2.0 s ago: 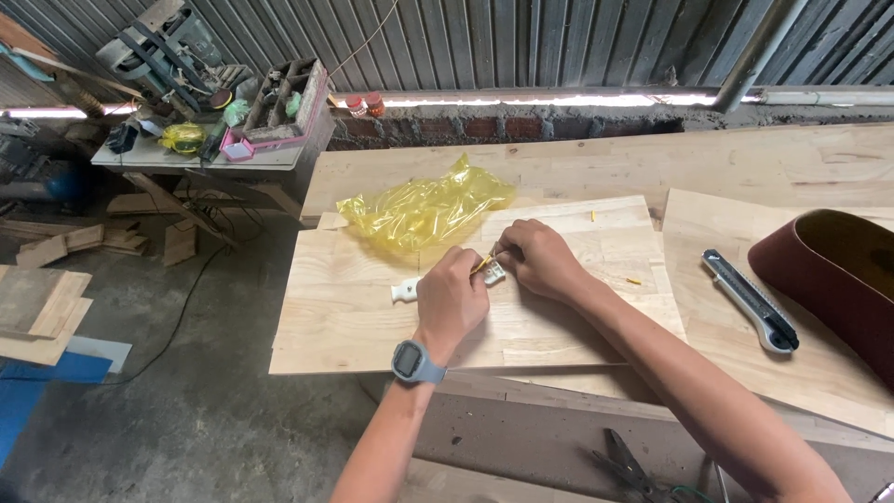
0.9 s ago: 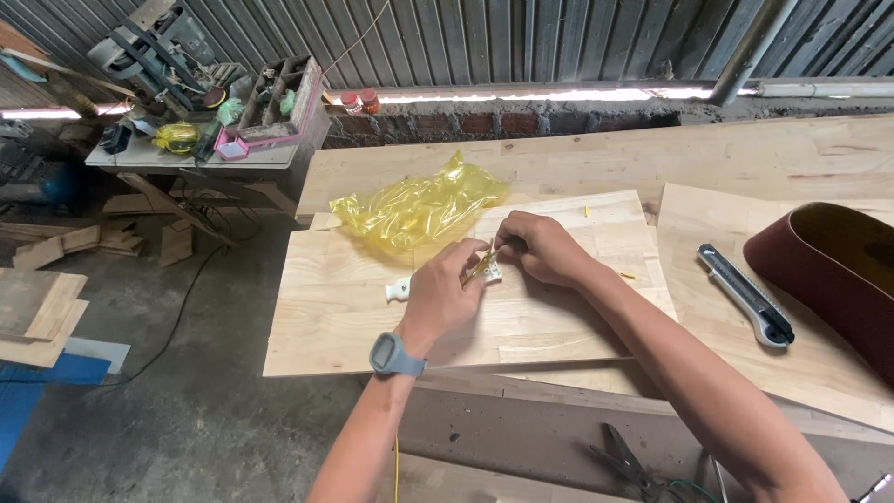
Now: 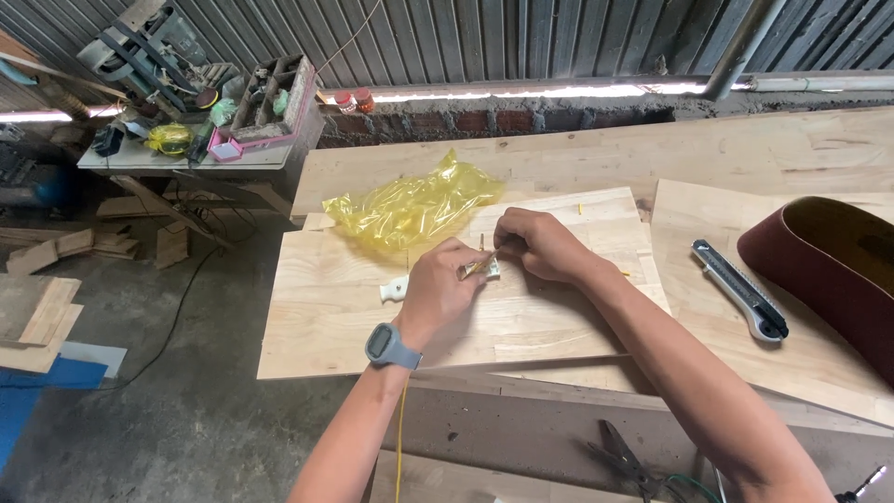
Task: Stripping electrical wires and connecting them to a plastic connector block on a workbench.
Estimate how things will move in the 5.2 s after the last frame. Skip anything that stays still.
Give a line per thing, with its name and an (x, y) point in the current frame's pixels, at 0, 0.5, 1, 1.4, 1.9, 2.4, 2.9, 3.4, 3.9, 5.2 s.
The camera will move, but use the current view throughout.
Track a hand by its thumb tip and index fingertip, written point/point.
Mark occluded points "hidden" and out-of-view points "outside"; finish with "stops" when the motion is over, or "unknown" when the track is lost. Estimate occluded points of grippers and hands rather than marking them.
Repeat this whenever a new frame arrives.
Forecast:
yellow electrical wire: (475, 263) (472, 261) (483, 258) (483, 251) (489, 255) (488, 257) (486, 257) (484, 256) (484, 242) (485, 245)
left hand: (484, 279)/(492, 260) (472, 280)/(473, 243) (468, 268)/(475, 266) (471, 254)/(471, 256) (479, 256)/(480, 255) (479, 259)/(484, 253) (478, 261)/(489, 254) (480, 265)/(484, 259) stops

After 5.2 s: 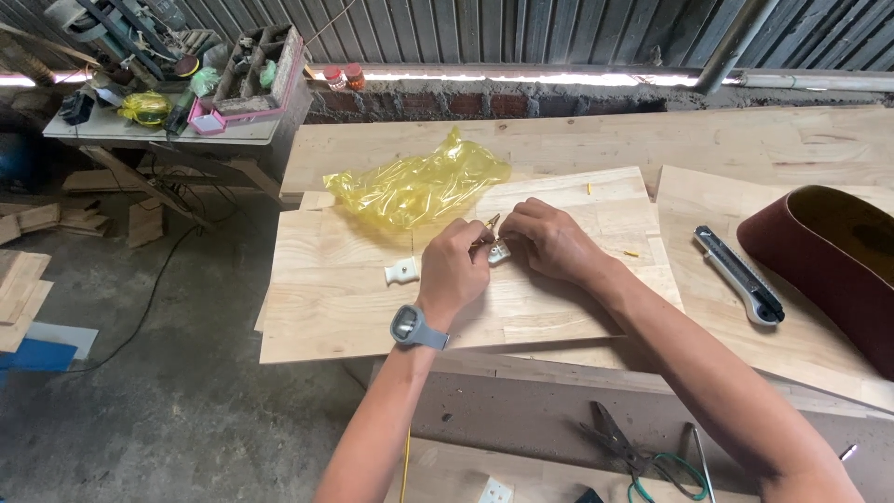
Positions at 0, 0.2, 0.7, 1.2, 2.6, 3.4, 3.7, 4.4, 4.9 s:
yellow electrical wire: (492, 228) (494, 228) (490, 240) (491, 242) (498, 241) (495, 236) (494, 243) (422, 352) (419, 381)
left hand: (488, 248)/(490, 243) (487, 246)/(492, 244) (499, 257)/(496, 244) (502, 266)/(495, 248) (503, 265)/(502, 253) (499, 266)/(499, 256) (501, 264)/(500, 256) (482, 258)/(502, 248) (477, 266)/(482, 250)
right hand: (511, 235)/(505, 238) (510, 234)/(508, 237) (509, 240)/(510, 241) (516, 240)/(509, 238) (526, 223)/(520, 220) (518, 230)/(517, 226) (523, 246)/(518, 240) (515, 238)/(516, 235) (510, 245)/(510, 235)

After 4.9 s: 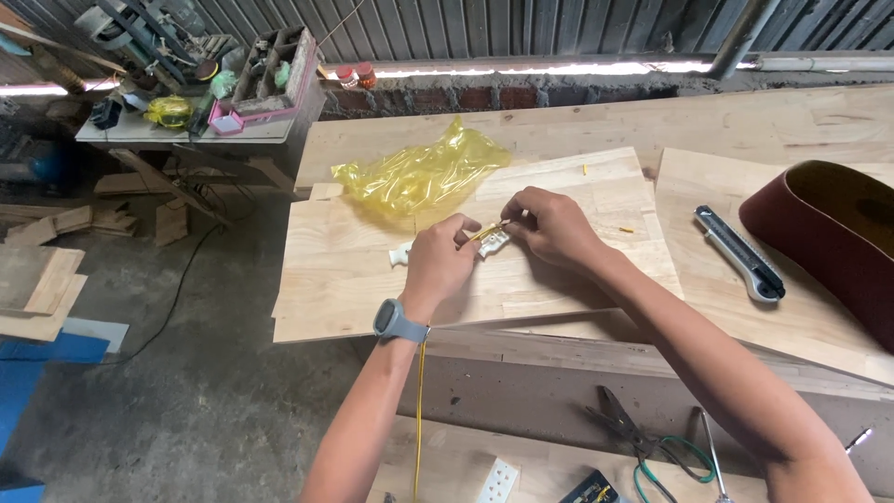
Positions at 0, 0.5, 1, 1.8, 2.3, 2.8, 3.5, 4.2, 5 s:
yellow electrical wire: (422, 356) (421, 358) (422, 356) (428, 363) (427, 361) (429, 354) (429, 353) (432, 340) (435, 334)
left hand: (477, 246)/(482, 232) (478, 245)/(481, 240) (476, 242)/(481, 235) (478, 247)/(479, 241) (482, 246)/(482, 240) (478, 238)/(485, 231) (481, 238)/(484, 234) (480, 233)/(488, 239) (479, 221)/(486, 234)
right hand: (509, 226)/(508, 216) (510, 219)/(505, 221) (510, 225)/(505, 227) (511, 234)/(517, 233) stops

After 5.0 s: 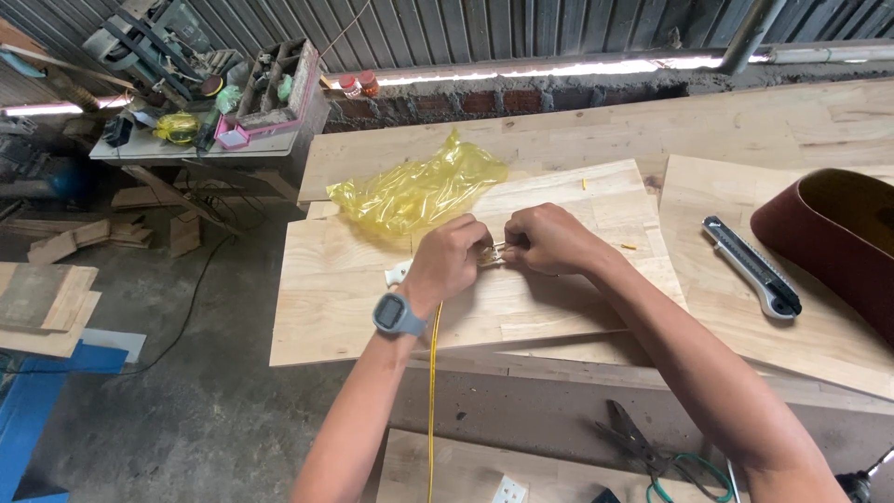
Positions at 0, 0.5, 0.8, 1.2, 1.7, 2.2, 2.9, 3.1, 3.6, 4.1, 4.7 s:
yellow electrical wire: (433, 356) (429, 357) (428, 358) (432, 362) (438, 360) (439, 372) (437, 385) (436, 385) (440, 382) (450, 383) (450, 386)
white connector base with metal terminals: (493, 257) (495, 257) (491, 257) (493, 258) (492, 255) (479, 264) (476, 267) (476, 264) (476, 266) (477, 268) (484, 264)
left hand: (476, 239)/(484, 253) (476, 251)/(482, 264) (476, 265)/(480, 263) (476, 263)/(487, 257) (486, 262)/(489, 251) (481, 260)/(487, 249) (472, 274)/(472, 275) (470, 267)/(468, 270) (465, 270)/(470, 270) stops
right hand: (507, 257)/(514, 254) (508, 257)/(513, 255) (508, 254)/(511, 253) (513, 257)/(509, 252) (512, 266)/(513, 272) (503, 285)/(486, 264) (503, 281)/(485, 268) stops

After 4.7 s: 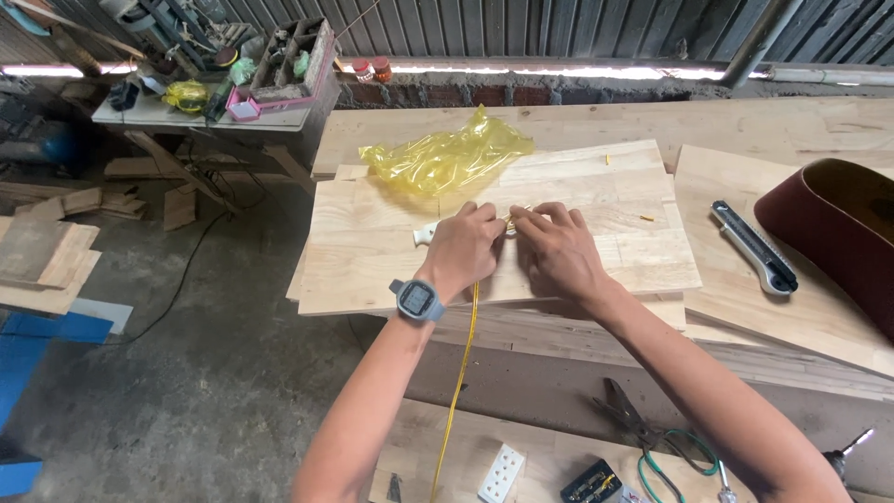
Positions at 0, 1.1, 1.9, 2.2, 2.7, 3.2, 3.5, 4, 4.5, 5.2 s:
yellow electrical wire: (469, 341) (469, 343) (467, 349) (469, 337) (465, 355) (462, 363) stops
white plastic connector cover: (425, 235) (425, 235) (425, 235) (425, 235) (425, 235) (435, 228) (438, 222) (461, 218) (432, 225) (428, 229)
left hand: (491, 237)/(498, 239) (497, 241)/(504, 234) (481, 264)/(484, 248) (482, 402)/(490, 384) (473, 423)/(469, 397) (436, 249)/(437, 224) (442, 235)/(438, 221) (469, 231)/(463, 216) (439, 233)/(427, 223) (496, 244)/(495, 239)

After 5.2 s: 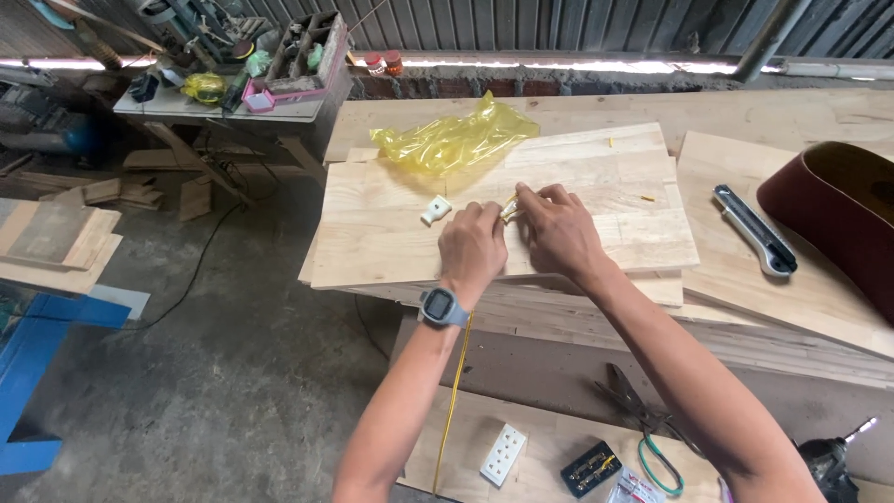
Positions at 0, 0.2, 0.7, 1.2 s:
right hand: (529, 221)/(520, 210) (530, 221)/(519, 200) (532, 219)/(519, 194) (529, 213)/(525, 185)

